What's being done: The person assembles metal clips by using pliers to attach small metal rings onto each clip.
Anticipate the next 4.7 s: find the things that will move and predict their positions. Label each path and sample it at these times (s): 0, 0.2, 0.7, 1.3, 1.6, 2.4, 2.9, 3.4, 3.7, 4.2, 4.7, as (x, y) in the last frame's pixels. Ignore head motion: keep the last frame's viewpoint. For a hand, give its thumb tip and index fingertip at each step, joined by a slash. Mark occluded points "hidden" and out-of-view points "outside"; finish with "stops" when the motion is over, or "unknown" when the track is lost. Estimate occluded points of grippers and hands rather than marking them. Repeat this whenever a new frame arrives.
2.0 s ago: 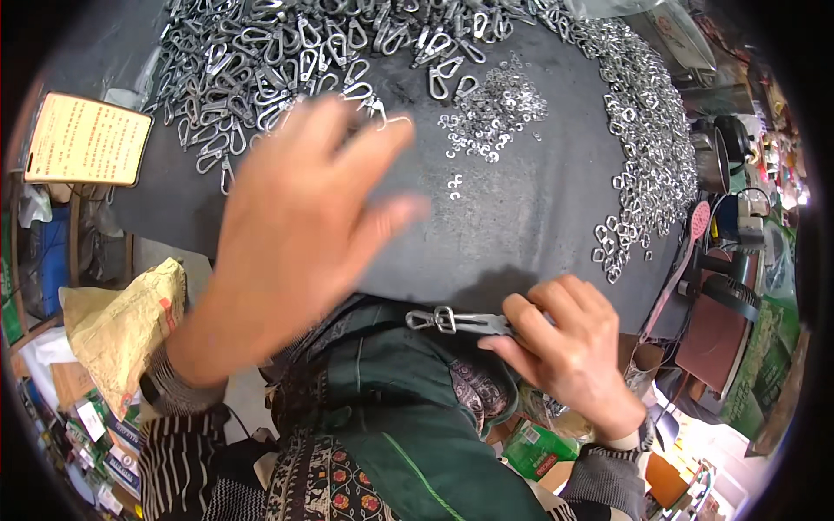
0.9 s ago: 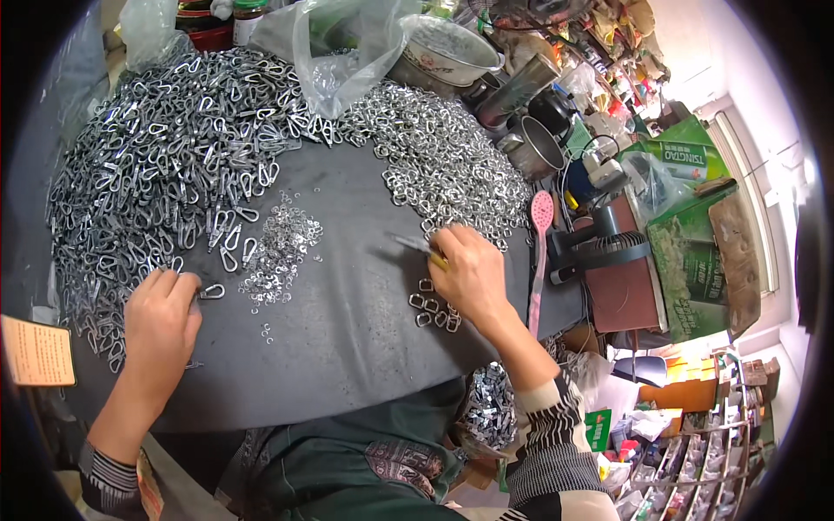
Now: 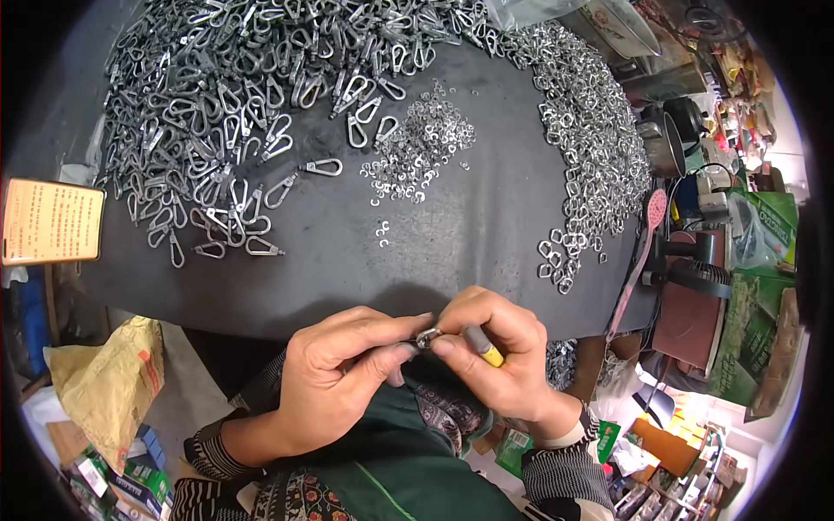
yellow-handled needle-nose pliers: (481, 344) (525, 328) (500, 342) (458, 229) (481, 266) (455, 255) (463, 320) (453, 365) (588, 281) (607, 181) (625, 251)
metal snap clip: (407, 348) (404, 345) (421, 350) hidden hidden (385, 379) (377, 344) (382, 369) hidden hidden hidden
metal snap clip: (323, 167) (323, 167) (323, 167) (323, 167) (323, 167) (323, 167) (323, 167) (323, 167) (316, 168) (263, 181) (192, 157)
metal swivel D-ring: (427, 336) (467, 318) (444, 336) hidden hidden (405, 376) (398, 340) (405, 367) hidden hidden hidden
left hand: (405, 351)/(424, 320) (390, 347)/(414, 318) (413, 354)/(434, 323) (413, 375)/(430, 366) (410, 383)/(427, 369) (377, 383)/(393, 365) (378, 346)/(393, 339) (311, 176)/(329, 133) (295, 169)/(304, 148) (250, 191)/(253, 174) (187, 165)/(190, 156)
right hand: (431, 346)/(439, 333) (467, 327)/(474, 314) (448, 346)/(452, 329) (463, 248)/(492, 242) (485, 282)/(501, 254) (464, 274)/(477, 244) (459, 342)/(483, 286) (451, 379)/(470, 353) (584, 272)/(584, 267) (598, 179)/(605, 171) (621, 247)/(627, 242)

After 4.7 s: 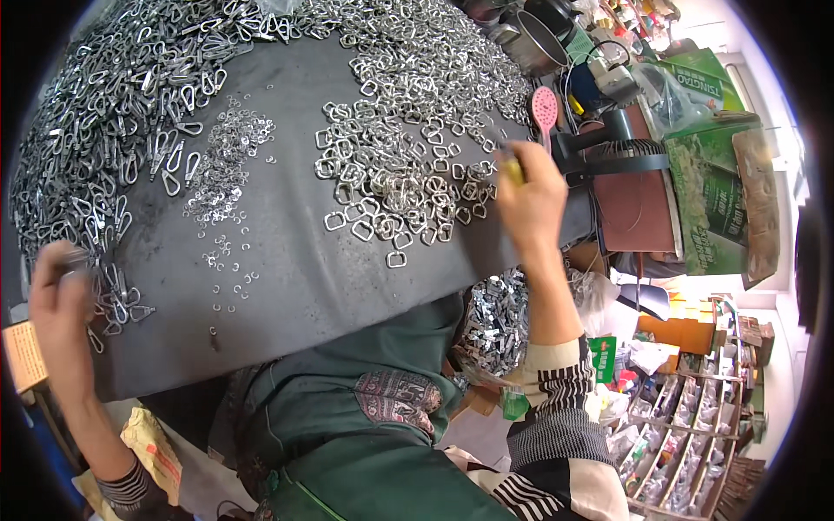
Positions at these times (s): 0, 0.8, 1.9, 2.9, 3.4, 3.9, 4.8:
yellow-handled needle-nose pliers: (511, 163) (411, 299) (259, 319) (326, 361) (364, 371) (351, 219) (301, 271)
metal snap clip: (76, 264) (307, 386) (274, 419) (255, 396) (284, 402) hidden hidden
metal swivel D-ring: hidden (363, 299) (288, 413) (292, 391) (316, 399) hidden hidden
left hand: (76, 272)/(77, 264) (300, 391)/(306, 360) (277, 422)/(282, 406) (281, 404)/(285, 391) (307, 408)/(318, 394) (271, 389)/(295, 383) (285, 401)/(295, 385)
right hand: (505, 161)/(510, 152) (374, 304)/(373, 293) (283, 333)/(260, 300) (333, 376)/(325, 330) (374, 377)/(378, 342) (368, 224)/(365, 214) (323, 297)/(316, 263)

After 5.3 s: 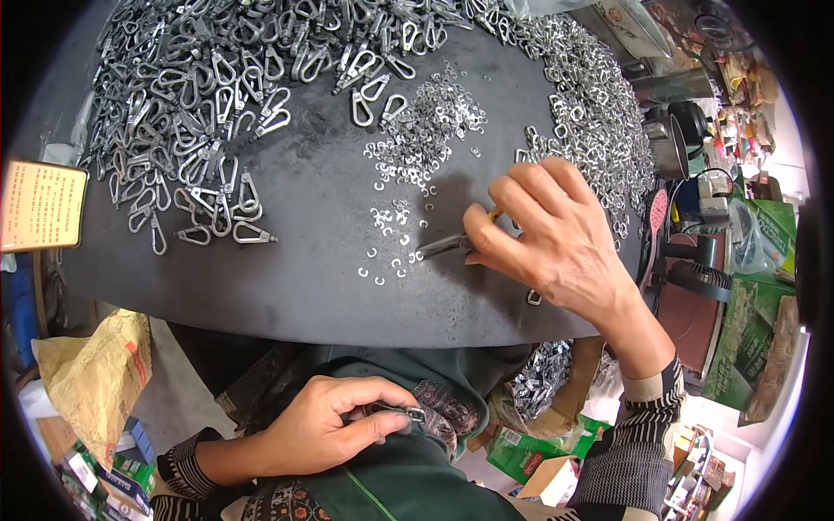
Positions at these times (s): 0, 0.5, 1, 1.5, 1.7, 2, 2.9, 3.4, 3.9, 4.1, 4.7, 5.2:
yellow-handled needle-nose pliers: (465, 241) (481, 305) (461, 353) (460, 359) (601, 196) (588, 146) (483, 264) (496, 275) (457, 371) (449, 334) (453, 292) (454, 328)
metal snap clip: (388, 410) (377, 358) (374, 368) hidden hidden hidden hidden hidden hidden hidden hidden hidden
metal snap clip: hidden hidden hidden hidden hidden hidden hidden (218, 252) (394, 375) (383, 384) (360, 392) (354, 379)
metal swivel D-ring: (414, 414) (402, 354) (401, 370) hidden hidden hidden hidden hidden hidden hidden hidden hidden
metal swivel D-ring: hidden hidden hidden hidden hidden hidden hidden hidden (409, 363) (407, 378) (384, 389) (385, 380)
left hand: (401, 419)/(412, 409) (385, 369)/(397, 356) (387, 373)/(396, 357) (390, 98)/(380, 73) (362, 93)/(361, 66) (368, 109)/(386, 84) (376, 102)/(404, 90) (200, 225)/(229, 216) (384, 372)/(408, 342) (382, 386)/(403, 367) (366, 402)/(379, 388) (366, 388)/(380, 374)
right hand: (487, 253)/(489, 221) (491, 322)/(508, 277) (458, 363)/(483, 328) (465, 360)/(482, 339) (591, 207)/(598, 194) (594, 153)/(597, 152) (502, 276)/(510, 268) (516, 279)/(518, 264) (415, 364)/(425, 351) (438, 359)/(459, 327) (458, 311)/(475, 281) (462, 335)/(484, 299)

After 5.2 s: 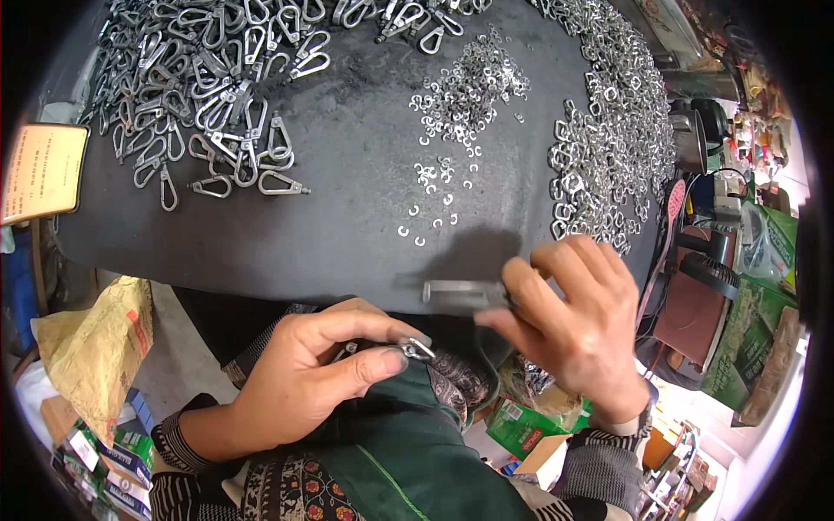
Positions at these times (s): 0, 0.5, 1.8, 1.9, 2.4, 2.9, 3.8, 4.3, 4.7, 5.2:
yellow-handled needle-nose pliers: (490, 296) (514, 344) (520, 334) (510, 343) (480, 244) (484, 246) (483, 319) (465, 326) (558, 164) (617, 211)
metal snap clip: (384, 348) (418, 355) hidden hidden hidden hidden hidden hidden hidden hidden
metal snap clip: hidden hidden (441, 340) (433, 344) (417, 357) (404, 374) (392, 328) (393, 325) hidden hidden
metal swivel D-ring: (417, 349) (449, 361) hidden hidden hidden hidden hidden hidden hidden hidden
metal swivel D-ring: hidden hidden (462, 324) (455, 328) (439, 350) (431, 372) (421, 333) hidden hidden hidden
left hand: (398, 358)/(411, 342) (429, 367)/(444, 352) (425, 340)/(449, 302) (425, 347)/(447, 311) (416, 356)/(430, 346) (410, 380)/(424, 363) (401, 340)/(409, 333) (253, 188)/(289, 150) (240, 142)/(267, 111) (205, 192)/(193, 144)
right hand: (496, 303)/(524, 267) (510, 356)/(538, 318) (463, 323)/(473, 320) (460, 329)/(470, 325) (476, 271)/(508, 235) (488, 265)/(512, 240) (478, 334)/(501, 291) (471, 338)/(489, 312) (569, 172)/(580, 169) (611, 217)/(620, 205)

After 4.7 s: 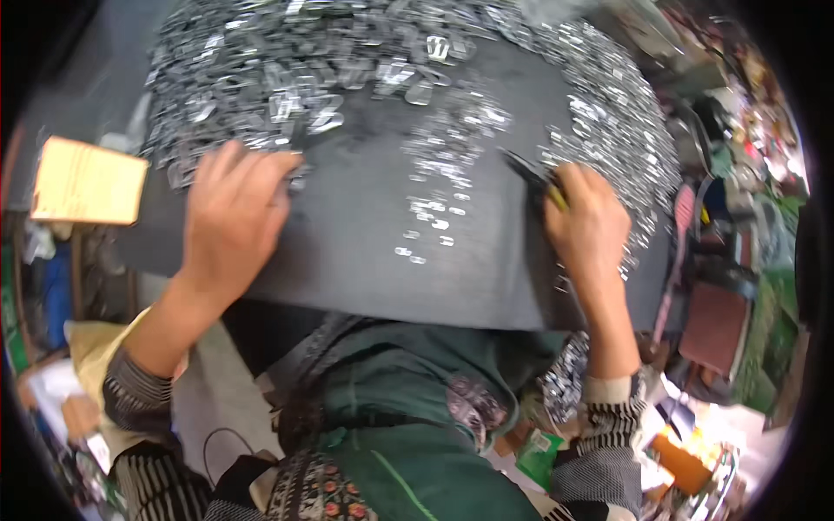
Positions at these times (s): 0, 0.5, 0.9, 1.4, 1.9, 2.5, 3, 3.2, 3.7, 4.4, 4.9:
yellow-handled needle-nose pliers: (545, 186) (605, 221) (532, 280) (498, 311) (495, 257) (491, 248) (500, 287) (494, 307) (516, 327) (509, 342) (451, 246)
metal snap clip: hidden hidden (229, 218) (406, 316) (417, 359) (405, 342) (407, 322) (414, 329) (373, 336) hidden hidden
metal snap clip: hidden hidden hidden (367, 293) (392, 352) (377, 336) (380, 317) (386, 324) (353, 336) (443, 346) (411, 368)
metal swivel D-ring: hidden hidden (508, 273) (453, 318) (435, 347) (426, 339) (429, 319) (438, 330) (391, 336) hidden hidden
metal swivel D-ring: hidden hidden hidden hidden hidden hidden hidden hidden hidden (462, 336) (439, 368)
left hand: (271, 185)/(290, 161) (245, 222)/(235, 185) (240, 209)/(240, 191) (403, 319)/(409, 290) (416, 362)/(433, 355) (406, 350)/(420, 340) (411, 329)/(426, 316) (420, 332)/(433, 321) (364, 341)/(374, 332) (435, 348)/(451, 321) (419, 375)/(432, 365)
right hand: (556, 192)/(565, 188) (601, 228)/(607, 214) (524, 289)/(528, 270) (454, 318)/(460, 315) (491, 293)/(509, 254) (503, 268)/(510, 234) (503, 284)/(519, 247) (493, 327)/(510, 268) (526, 333)/(532, 309) (463, 345)/(469, 333) (474, 257)/(467, 220)

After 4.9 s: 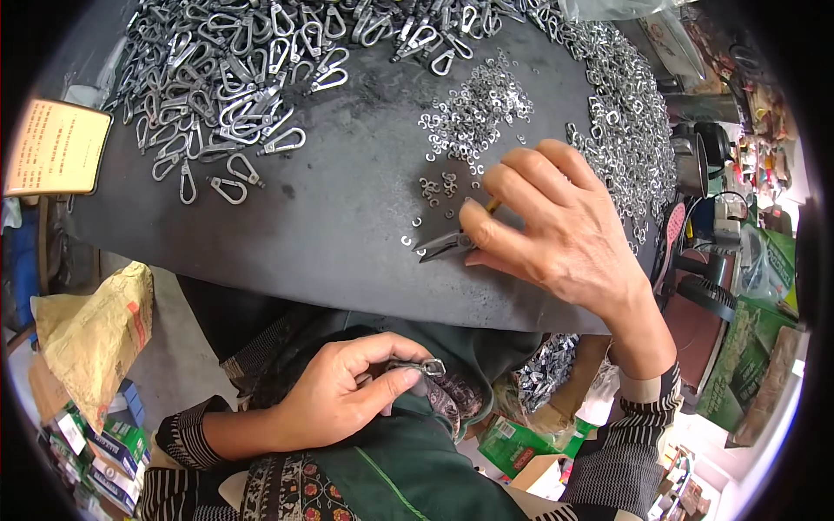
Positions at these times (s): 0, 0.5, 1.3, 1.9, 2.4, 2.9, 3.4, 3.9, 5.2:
yellow-handled needle-nose pliers: (464, 240) (470, 250) (474, 341) (549, 260) (576, 186) (470, 339) (464, 224) (455, 218) (512, 351)
metal snap clip: (403, 366) (391, 354) (391, 352) hidden hidden hidden hidden hidden hidden
metal snap clip: hidden hidden hidden (263, 106) (317, 332) (407, 337) (387, 367) (376, 367) (424, 352)
metal swivel D-ring: (433, 367) (420, 353) (420, 354) hidden hidden hidden hidden hidden hidden
metal swivel D-ring: hidden hidden hidden hidden hidden (431, 336) (417, 368) (406, 367) (451, 362)
left hand: (412, 375)/(424, 363) (396, 362)/(412, 339) (399, 367)/(408, 354) (246, 116)/(258, 91) (303, 353)/(326, 309) (407, 343)/(416, 327) (398, 374)/(415, 360) (384, 379)/(396, 365) (436, 365)/(446, 354)
right hand: (485, 254)/(488, 215) (494, 250)/(498, 218) (466, 353)/(491, 316) (549, 266)/(562, 255) (559, 193)/(561, 195) (452, 347)/(451, 322) (481, 234)/(494, 196) (479, 226)/(474, 194) (502, 358)/(531, 326)

